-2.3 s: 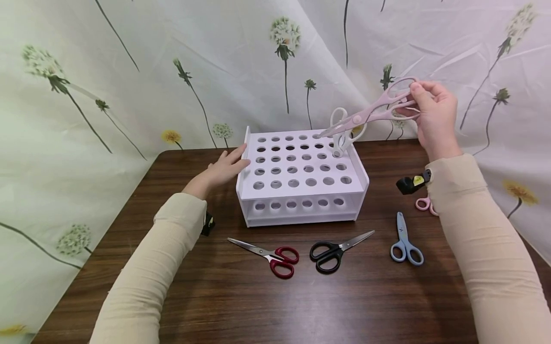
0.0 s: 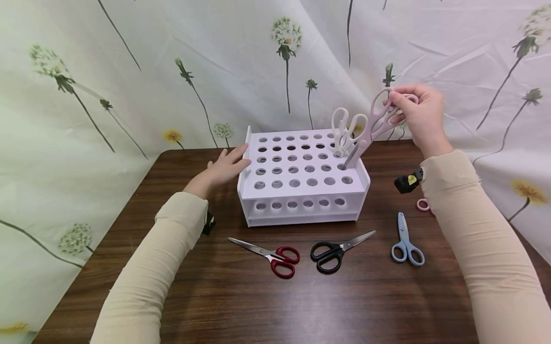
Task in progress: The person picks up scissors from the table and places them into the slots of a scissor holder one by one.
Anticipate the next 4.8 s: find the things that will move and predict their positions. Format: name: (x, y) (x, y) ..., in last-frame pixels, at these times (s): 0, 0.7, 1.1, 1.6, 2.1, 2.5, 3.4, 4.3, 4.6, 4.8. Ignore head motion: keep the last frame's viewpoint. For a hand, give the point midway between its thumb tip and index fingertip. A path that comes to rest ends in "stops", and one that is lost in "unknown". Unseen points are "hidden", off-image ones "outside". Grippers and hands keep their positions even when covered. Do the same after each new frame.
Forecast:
large pale pink scissors: (370, 132) (356, 147) (354, 146) stops
right hand: (377, 93) (368, 99) (365, 96) (354, 100) (353, 102) (355, 105) (361, 109) (381, 109) (390, 111) (396, 112)

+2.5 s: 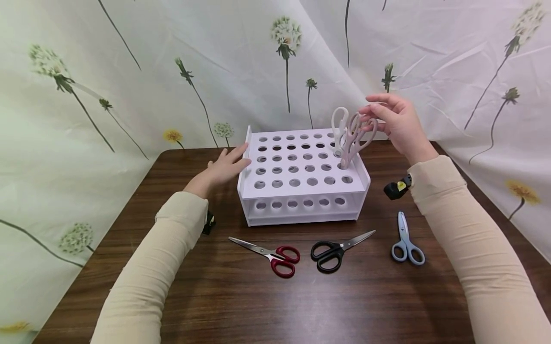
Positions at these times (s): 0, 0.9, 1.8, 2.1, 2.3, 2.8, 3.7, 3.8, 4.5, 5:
right hand: (355, 104) (361, 107) (381, 108) (390, 110) (397, 110) (409, 117) (425, 138) (425, 141) (428, 161) (429, 170)

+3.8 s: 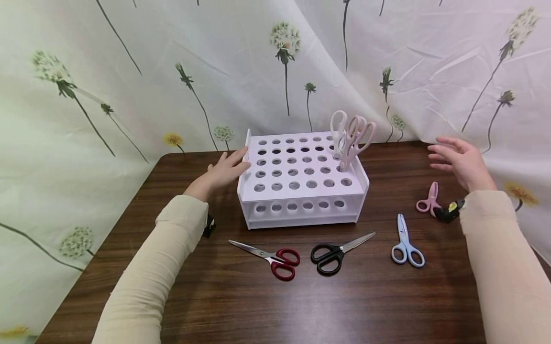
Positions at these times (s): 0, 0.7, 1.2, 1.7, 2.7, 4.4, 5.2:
small bright pink scissors: (431, 201) (431, 201) (431, 201) (431, 201) (432, 200) (439, 198) (439, 187)
right hand: (423, 143) (426, 163) (427, 171) (427, 180) (421, 188) (423, 192) (420, 180)

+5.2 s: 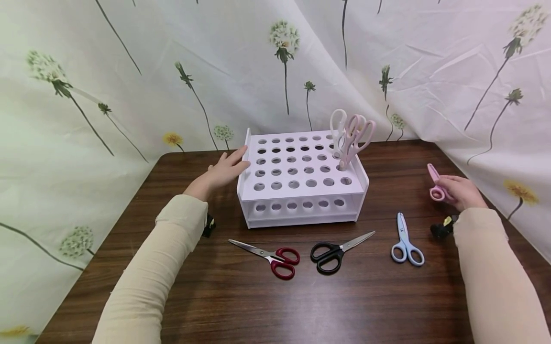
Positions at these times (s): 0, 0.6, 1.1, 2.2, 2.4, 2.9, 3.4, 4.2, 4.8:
small bright pink scissors: (440, 185) (435, 173) (434, 164) (432, 141) (432, 135) (430, 123) (426, 115) (414, 116) (405, 119)
right hand: (420, 179) (425, 168) (426, 158) (424, 137) (426, 130) (425, 117) (422, 109) (411, 107) (403, 112)

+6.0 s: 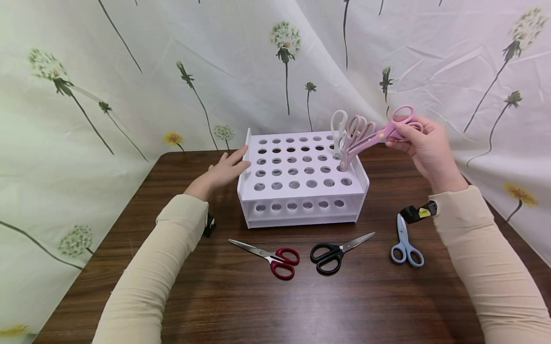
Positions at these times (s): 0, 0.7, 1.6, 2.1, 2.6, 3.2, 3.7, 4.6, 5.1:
small bright pink scissors: (386, 134) (379, 140) (370, 156) (366, 163) (361, 166) (354, 171) (350, 174) stops
right hand: (382, 123) (374, 131) (364, 146) (362, 151) (357, 155) (351, 160) (348, 162) (347, 165) (348, 169)

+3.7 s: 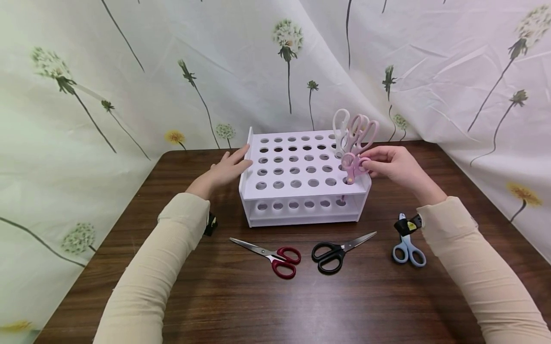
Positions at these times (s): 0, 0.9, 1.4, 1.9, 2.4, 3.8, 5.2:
right hand: (350, 162) (349, 165) (350, 169) (352, 169) (355, 168) (377, 175) (394, 197)

